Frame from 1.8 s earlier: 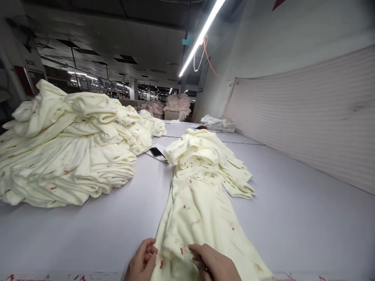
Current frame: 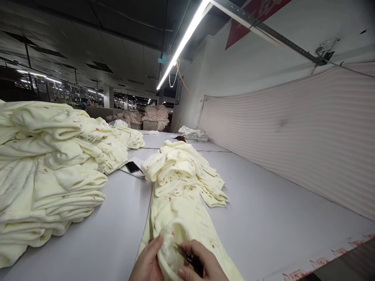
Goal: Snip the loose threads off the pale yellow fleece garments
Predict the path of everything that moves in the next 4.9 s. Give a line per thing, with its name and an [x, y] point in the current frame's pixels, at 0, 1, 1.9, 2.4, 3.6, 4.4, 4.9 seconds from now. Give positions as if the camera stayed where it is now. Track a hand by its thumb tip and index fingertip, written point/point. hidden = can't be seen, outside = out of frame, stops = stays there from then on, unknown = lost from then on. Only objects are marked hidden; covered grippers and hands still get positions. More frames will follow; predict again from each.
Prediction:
black thread snips: hidden [187, 251] [201, 241] [199, 276] [216, 268] outside outside
pale yellow fleece garment: [179, 230] [175, 231] [179, 229] [183, 240] [184, 250] stops
left hand: [162, 233]/[174, 231] [167, 238]/[174, 235] [180, 258]/[177, 259] unknown

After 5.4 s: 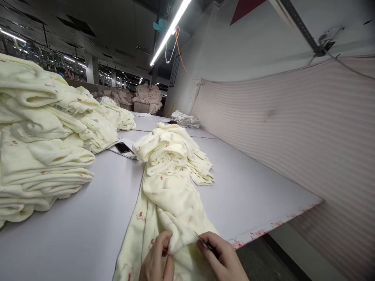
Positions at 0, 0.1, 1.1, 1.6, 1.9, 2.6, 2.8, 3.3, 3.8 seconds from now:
black thread snips: [207, 245] [209, 240] [206, 237] [209, 229] [228, 216] [213, 252] [215, 249] [191, 237] [187, 237]
pale yellow fleece garment: [176, 217] [177, 216] [181, 212] [182, 214] [185, 217] [185, 217] [183, 216] [176, 219] [175, 214]
right hand: [199, 238]/[198, 251] [203, 234]/[199, 241] [203, 236]/[198, 229] [201, 229]/[199, 216] [220, 210]/[215, 217] [206, 246]/[201, 249] [203, 256]/[199, 247] [189, 240]/[185, 241] [180, 240]/[177, 230]

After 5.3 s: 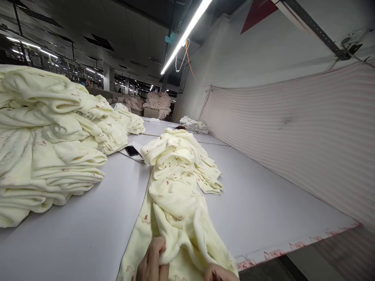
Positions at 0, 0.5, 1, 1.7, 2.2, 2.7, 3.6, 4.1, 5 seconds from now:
black thread snips: hidden [199, 254] [203, 249] [209, 242] [195, 244] [194, 248] [193, 254] [191, 259] outside
pale yellow fleece garment: hidden [178, 220] [183, 219] [183, 215] [180, 213] [180, 210] [180, 217] [181, 220] [182, 231]

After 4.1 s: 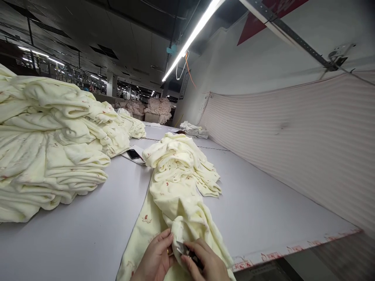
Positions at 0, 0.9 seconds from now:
black thread snips: [189, 253] [169, 277]
pale yellow fleece garment: [180, 217] [181, 227]
left hand: [176, 233]/[180, 231] [146, 226]/[151, 223]
right hand: [186, 251]/[184, 246] outside/[161, 273]

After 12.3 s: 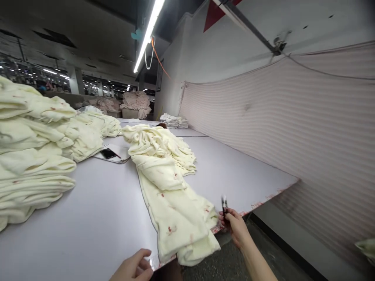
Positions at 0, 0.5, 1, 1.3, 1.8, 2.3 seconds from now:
black thread snips: [225, 211] [183, 246] [186, 207] [182, 219] [195, 216] [198, 224]
pale yellow fleece garment: [179, 215] [174, 213] [175, 202] [177, 201] [176, 199] [173, 197]
left hand: [151, 267]/[153, 254] [158, 252]/[160, 233] [163, 226]/[170, 224] [165, 216]/[173, 214] [160, 206]/[163, 205] [146, 195]/[145, 198]
right hand: [220, 208]/[219, 209] [177, 245]/[173, 235] [183, 208]/[180, 206] [181, 222]/[177, 214] [190, 217]/[187, 215] [196, 225]/[193, 217]

